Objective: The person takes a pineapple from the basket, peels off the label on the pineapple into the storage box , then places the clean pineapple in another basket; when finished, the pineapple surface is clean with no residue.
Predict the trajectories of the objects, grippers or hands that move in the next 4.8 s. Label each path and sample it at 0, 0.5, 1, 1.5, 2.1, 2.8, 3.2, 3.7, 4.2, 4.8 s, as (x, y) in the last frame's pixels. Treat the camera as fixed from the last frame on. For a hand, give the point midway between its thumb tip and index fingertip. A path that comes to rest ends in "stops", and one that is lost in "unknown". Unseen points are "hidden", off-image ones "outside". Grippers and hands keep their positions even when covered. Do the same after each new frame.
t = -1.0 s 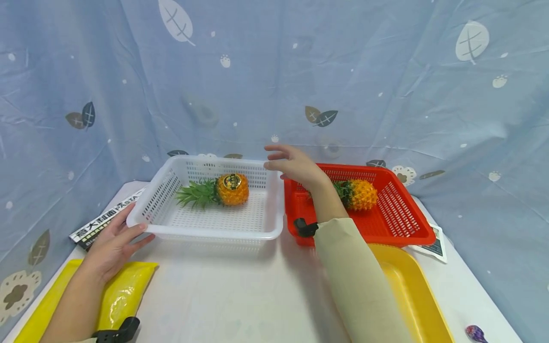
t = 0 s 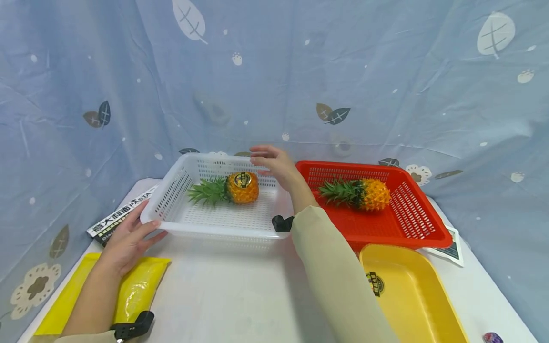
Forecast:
small pineapple with green crown: (235, 190) (235, 190) (235, 190) (233, 189) (233, 190) (232, 189) (231, 189) (226, 184) (229, 178) (240, 171)
right hand: (252, 155) (247, 178) (245, 184) (246, 186) (246, 186) (244, 184) (244, 184) (241, 180) (245, 171) (256, 166)

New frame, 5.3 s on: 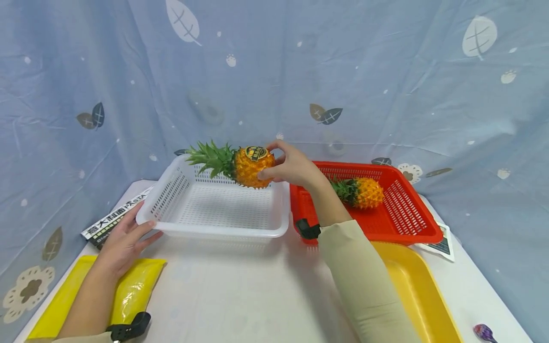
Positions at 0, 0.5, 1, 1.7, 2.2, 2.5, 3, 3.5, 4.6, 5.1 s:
small pineapple with green crown: (244, 167) (253, 170) (268, 186) (280, 231) (283, 258) (281, 269) (275, 278) (275, 284) (274, 293) (274, 294)
left hand: (149, 209) (149, 210) (149, 210) (149, 210) (150, 211) (149, 210) (149, 210) (149, 211) (148, 213) (165, 202)
right hand: (261, 162) (275, 166) (292, 185) (306, 231) (309, 260) (306, 269) (299, 277) (298, 284) (298, 296) (298, 296)

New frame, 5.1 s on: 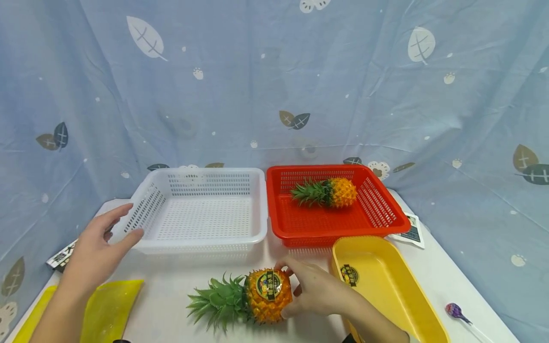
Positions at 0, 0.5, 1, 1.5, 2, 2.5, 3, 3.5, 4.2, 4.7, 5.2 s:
round black and yellow label sticker: (269, 285) (269, 285) (269, 285) (269, 285) (269, 285) (268, 289) (268, 289) (270, 286) (291, 273) (306, 272) (327, 268)
left hand: (138, 217) (206, 242) (251, 280) (259, 292) (259, 296) stops
right hand: (279, 298) (278, 298) (278, 297) (279, 297) (275, 281) (272, 283) (272, 282) (273, 278) (293, 263) (309, 262) (331, 259)

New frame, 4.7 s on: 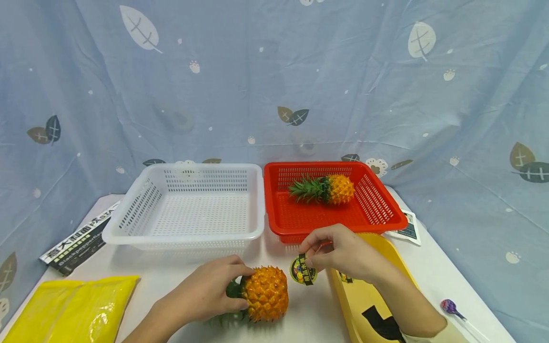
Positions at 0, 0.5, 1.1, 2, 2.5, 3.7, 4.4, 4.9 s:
round black and yellow label sticker: (304, 270) (325, 265) (348, 264) (365, 267) stops
right hand: (306, 259) (329, 256) (354, 256) (369, 262) (367, 267) (336, 256) (295, 262) (275, 275)

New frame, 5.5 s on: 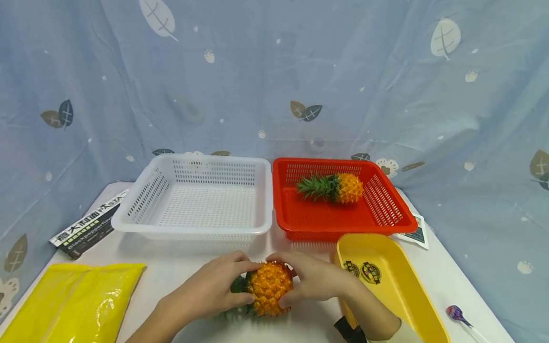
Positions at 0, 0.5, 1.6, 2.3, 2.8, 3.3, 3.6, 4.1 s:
small pineapple with green crown: (258, 291) (259, 291) (258, 288) (258, 287) (257, 282) (264, 279) (274, 274) (305, 245)
left hand: (259, 286) (260, 288) (261, 286) (260, 283) (258, 278) (251, 267) (239, 252) (206, 228)
right hand: (273, 285) (272, 289) (277, 287) (277, 286) (278, 279) (285, 275) (298, 268) (333, 240)

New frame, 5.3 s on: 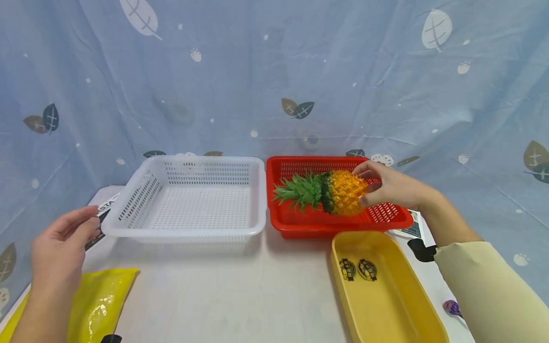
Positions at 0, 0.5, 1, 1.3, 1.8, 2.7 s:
small pineapple with green crown: (335, 192) (337, 194) (336, 207) stops
left hand: (96, 213) (101, 217) (115, 220) stops
right hand: (358, 189) (357, 193) (355, 202) (354, 208) (358, 208) unknown

